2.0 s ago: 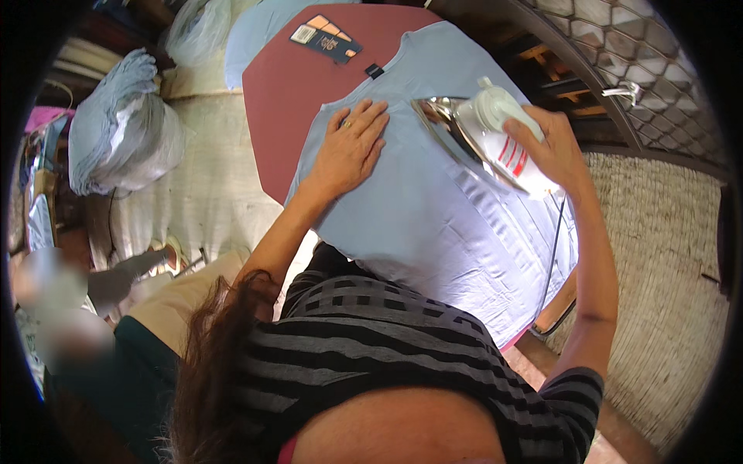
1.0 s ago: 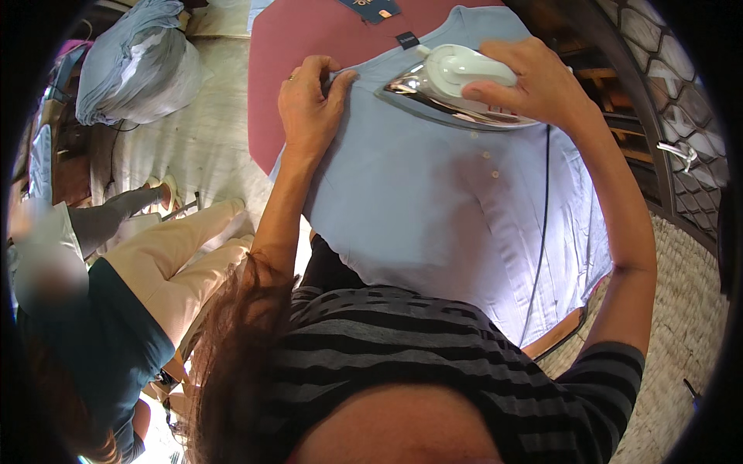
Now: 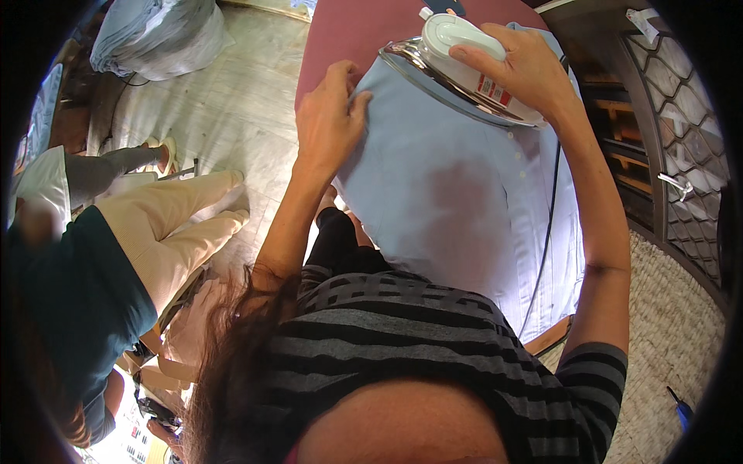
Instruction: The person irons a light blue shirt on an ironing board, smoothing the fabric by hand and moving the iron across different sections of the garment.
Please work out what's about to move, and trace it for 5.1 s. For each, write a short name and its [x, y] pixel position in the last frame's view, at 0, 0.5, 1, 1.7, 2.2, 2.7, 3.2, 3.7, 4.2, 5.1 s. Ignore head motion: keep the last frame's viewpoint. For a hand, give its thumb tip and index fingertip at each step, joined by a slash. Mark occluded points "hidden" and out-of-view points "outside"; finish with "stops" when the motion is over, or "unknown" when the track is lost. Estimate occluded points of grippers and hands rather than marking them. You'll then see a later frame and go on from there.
white and chrome clothes iron: [467, 74] [432, 78] [414, 143] [454, 209] [478, 203] [438, 176] [432, 146] [442, 145] [430, 164] [567, 201]
light blue buttoned shirt: [464, 186] [473, 195] [478, 200] [511, 186] [511, 186] [500, 209] [489, 203] [491, 200] [488, 203] [490, 190]
left hand: [368, 90]/[355, 70] [346, 98]/[339, 83] [326, 103]/[323, 90] [414, 94]/[424, 86] [477, 85]/[483, 82] [481, 98]/[479, 90] [486, 93]/[485, 90] [486, 95]/[486, 92] [485, 93]/[485, 90] [444, 118]/[468, 106]
right hand: [456, 54]/[473, 48] [413, 58]/[441, 56] [399, 110]/[429, 123] [470, 196]/[474, 203] [500, 202]/[486, 202] [463, 183]/[445, 200] [440, 155]/[445, 159] [440, 163]/[452, 162] [405, 189]/[439, 169] [586, 210]/[587, 212]

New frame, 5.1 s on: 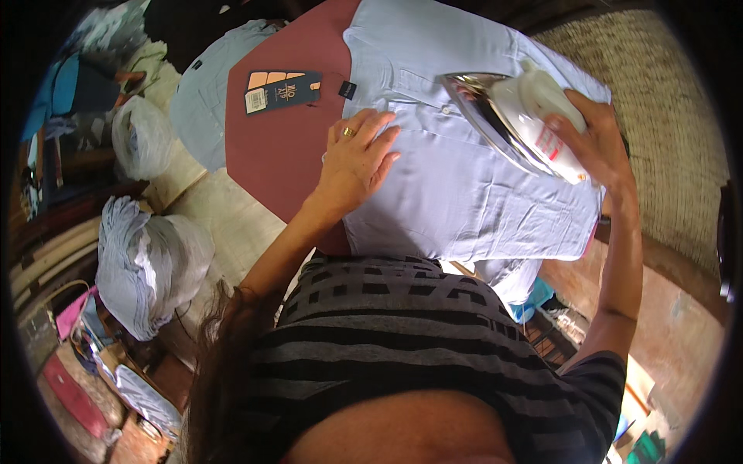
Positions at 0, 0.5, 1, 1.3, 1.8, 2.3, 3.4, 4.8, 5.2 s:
white and chrome clothes iron: [522, 123] [432, 60] [442, 55] [443, 56] [489, 61] [592, 152] [538, 181] [496, 180] [497, 163]
left hand: [395, 155]/[397, 131] [442, 184]/[438, 147] [443, 184]/[441, 147] [444, 184]/[441, 147] [438, 178]/[435, 144] [450, 136]/[452, 103] [428, 126]/[430, 89] stops
right hand: [540, 119]/[543, 107] [446, 60]/[445, 39] [477, 64]/[463, 34] [480, 64]/[460, 35] [452, 43]/[456, 27] [590, 129]/[588, 130] [537, 163]/[540, 168] [505, 160]/[519, 168] [498, 145]/[513, 149]

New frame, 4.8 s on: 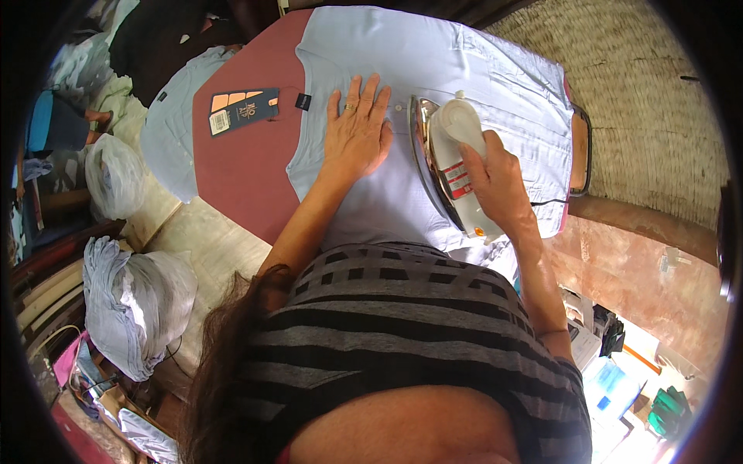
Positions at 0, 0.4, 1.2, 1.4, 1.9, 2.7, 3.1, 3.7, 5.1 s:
white and chrome clothes iron: [455, 165] [454, 152] [596, 187] [594, 174] [587, 160] [583, 166] stops
light blue buttoned shirt: [418, 122] [418, 122] [418, 122] [418, 122] [415, 143] [405, 143] [368, 148] [482, 169] [513, 306]
left hand: [386, 123]/[386, 90] [385, 126]/[387, 92] [370, 135]/[365, 98] [398, 196]/[394, 189] [437, 248]/[432, 253] [379, 343]/[331, 315] [215, 390]/[169, 349] unknown
right hand: [462, 146]/[478, 153] [454, 134]/[470, 136] [608, 171]/[602, 175] [603, 153]/[598, 155] [591, 129]/[602, 122] [433, 44]/[441, 21] [445, 53]/[454, 43] [640, 244]/[639, 231] [579, 362]/[581, 363]

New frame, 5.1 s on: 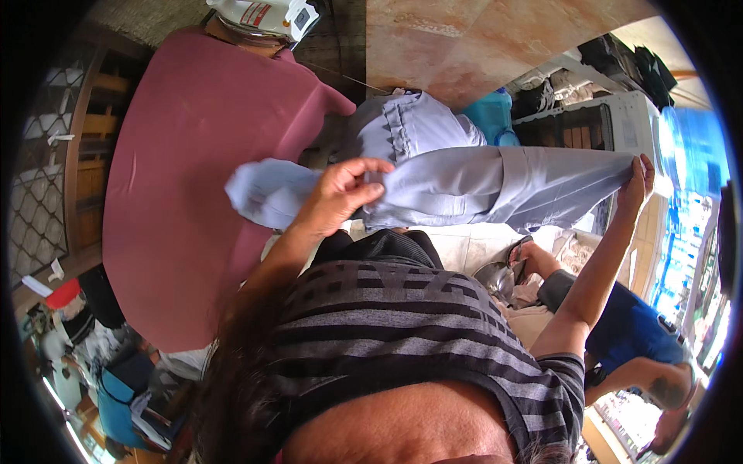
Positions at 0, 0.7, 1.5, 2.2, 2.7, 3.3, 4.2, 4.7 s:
light blue buttoned shirt: [447, 186] [433, 96] [410, 150] [403, 155] [405, 148] [408, 138] [376, 170] [376, 170]
left hand: [382, 188]/[393, 169] [302, 72]/[303, 60] [323, 191]/[323, 195] [337, 206]/[331, 199] [416, 204]/[418, 186] [413, 158]/[412, 137] [305, 272]/[298, 273] [207, 328]/[208, 326]
right hand: [635, 157]/[640, 153] [574, 68]/[573, 62] [498, 172]/[498, 169] [486, 178]/[487, 170] [383, 116]/[384, 111] [422, 99]/[417, 95] [363, 135]/[354, 135] [163, 269]/[155, 270]

